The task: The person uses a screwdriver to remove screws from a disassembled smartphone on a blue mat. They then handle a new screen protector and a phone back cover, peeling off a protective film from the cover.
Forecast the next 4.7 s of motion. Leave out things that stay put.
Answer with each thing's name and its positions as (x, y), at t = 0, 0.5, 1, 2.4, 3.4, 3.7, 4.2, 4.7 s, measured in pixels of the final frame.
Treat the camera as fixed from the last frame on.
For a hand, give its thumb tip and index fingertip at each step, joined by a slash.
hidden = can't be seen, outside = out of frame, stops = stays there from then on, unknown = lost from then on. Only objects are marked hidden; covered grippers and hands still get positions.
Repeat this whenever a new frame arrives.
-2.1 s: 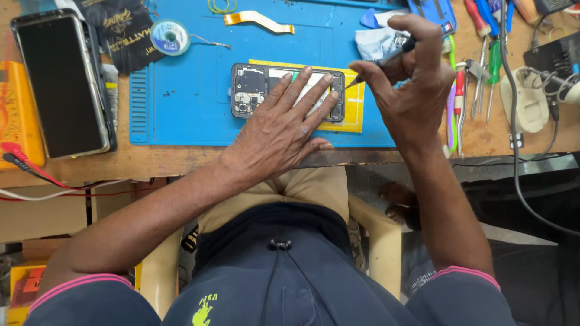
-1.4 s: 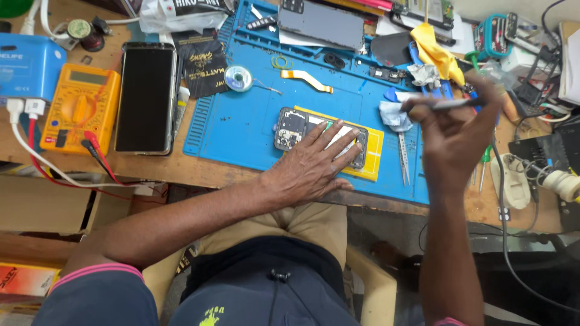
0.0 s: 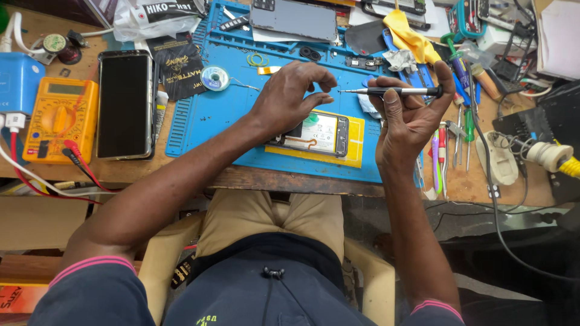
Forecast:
black and silver precision screwdriver: (394, 91) (401, 119) (395, 145) (383, 134) (369, 129) (375, 124) (376, 123) (358, 48)
left hand: (333, 98)/(331, 86) (319, 96)/(312, 93) (318, 109)/(320, 101) (329, 167)/(337, 139) (328, 160)/(335, 139) (329, 161)/(334, 141) (329, 160)/(338, 140) outside
right hand: (387, 90)/(437, 65) (392, 119)/(439, 102) (385, 141)/(428, 127) (361, 134)/(393, 105) (354, 135)/(374, 104) (351, 130)/(375, 97) (360, 132)/(384, 101) (346, 48)/(374, 15)

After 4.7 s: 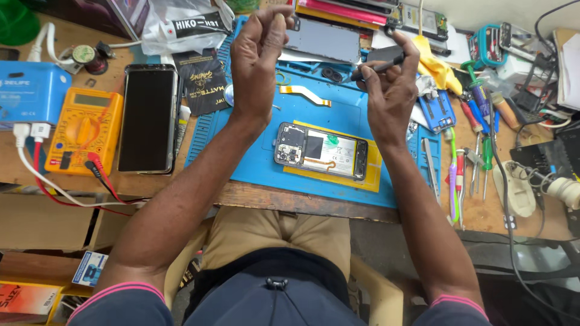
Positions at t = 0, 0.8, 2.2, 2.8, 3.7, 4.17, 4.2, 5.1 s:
black and silver precision screwdriver: (377, 69) (384, 86) (407, 184) (404, 182) (405, 186) (392, 177) (388, 175) (389, 165)
left hand: (281, 20)/(293, 9) (330, 99)/(334, 83) (333, 190)/(350, 163) (331, 189)/(352, 173) (328, 188)/(352, 163) (327, 187)/(352, 157) (327, 187)/(353, 156) (330, 185)/(348, 159)
right hand: (365, 68)/(396, 38) (381, 83)/(421, 56) (405, 178)/(446, 169) (400, 176)/(440, 168) (399, 181)/(442, 174) (375, 178)/(405, 157) (371, 177)/(398, 154) (368, 169)/(391, 139)

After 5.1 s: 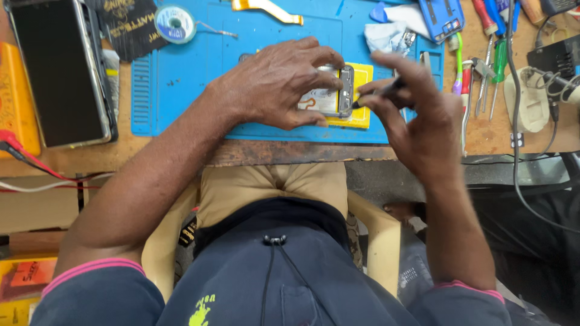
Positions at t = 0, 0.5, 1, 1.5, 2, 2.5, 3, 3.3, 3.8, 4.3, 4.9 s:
black and silver precision screwdriver: (381, 93) (381, 92) (371, 95) (429, 4) outside outside outside (416, 103) (404, 68) stops
left hand: (316, 125)/(334, 92) (311, 116)/(336, 91) (310, 116)/(339, 91) (328, 58)/(339, 23) outside outside outside (326, 103)/(337, 61) (317, 126)/(339, 54) (319, 129)/(339, 58) (319, 127)/(340, 61)
right hand: (356, 101)/(382, 59) (362, 98)/(392, 52) (357, 114)/(374, 66) (398, 11)/outside outside outside outside (416, 96)/(480, 76) (400, 65)/(454, 42) stops

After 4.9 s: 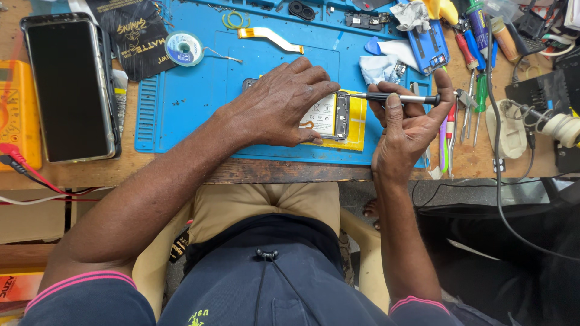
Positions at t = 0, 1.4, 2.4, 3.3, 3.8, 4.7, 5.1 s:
black and silver precision screwdriver: (394, 98) (370, 70) (366, 68) (373, 69) (346, 21) (402, 96) (398, 95)
left hand: (314, 147)/(336, 86) (312, 139)/(334, 95) (311, 139)/(332, 97) (313, 137)/(334, 100) outside (322, 147)/(333, 93) (319, 148)/(331, 95)
right hand: (390, 96)/(440, 74) (352, 78)/(373, 34) (349, 73)/(369, 30) (358, 82)/(377, 33) (334, 30)/outside (396, 89)/(438, 73) (390, 89)/(433, 70)

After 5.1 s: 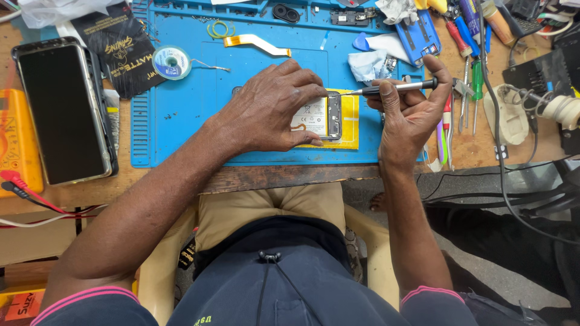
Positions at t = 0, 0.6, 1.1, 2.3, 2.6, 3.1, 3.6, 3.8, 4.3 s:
black and silver precision screwdriver: (392, 88) (393, 87) (390, 87) (394, 88) (394, 89) (368, 70) (365, 74) (359, 72) (362, 63)
right hand: (384, 83)/(427, 60) (386, 82)/(429, 59) (383, 82)/(422, 58) (387, 85)/(427, 60) (384, 85)/(427, 60) (351, 77)/(364, 37) (348, 78)/(366, 36) (344, 79)/(360, 39) (343, 66)/(366, 27)

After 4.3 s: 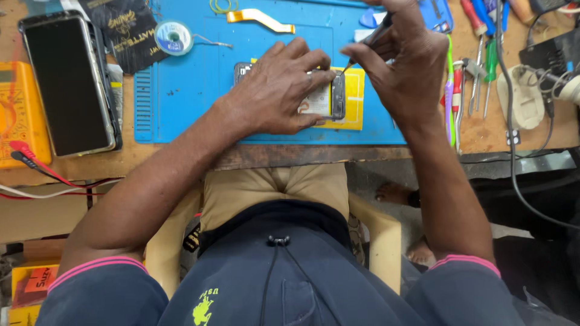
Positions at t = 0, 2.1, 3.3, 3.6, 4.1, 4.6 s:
black and silver precision screwdriver: (369, 42) hidden outside outside outside (341, 13)
orange and white flex cable: (262, 18) (262, 18) outside outside outside outside
left hand: (317, 120)/(335, 75) (189, 316)/outside outside outside (256, 4)/outside (246, 127)/(226, 65)
right hand: (350, 46)/(374, 2) (519, 54)/outside outside outside outside (329, 9)/outside

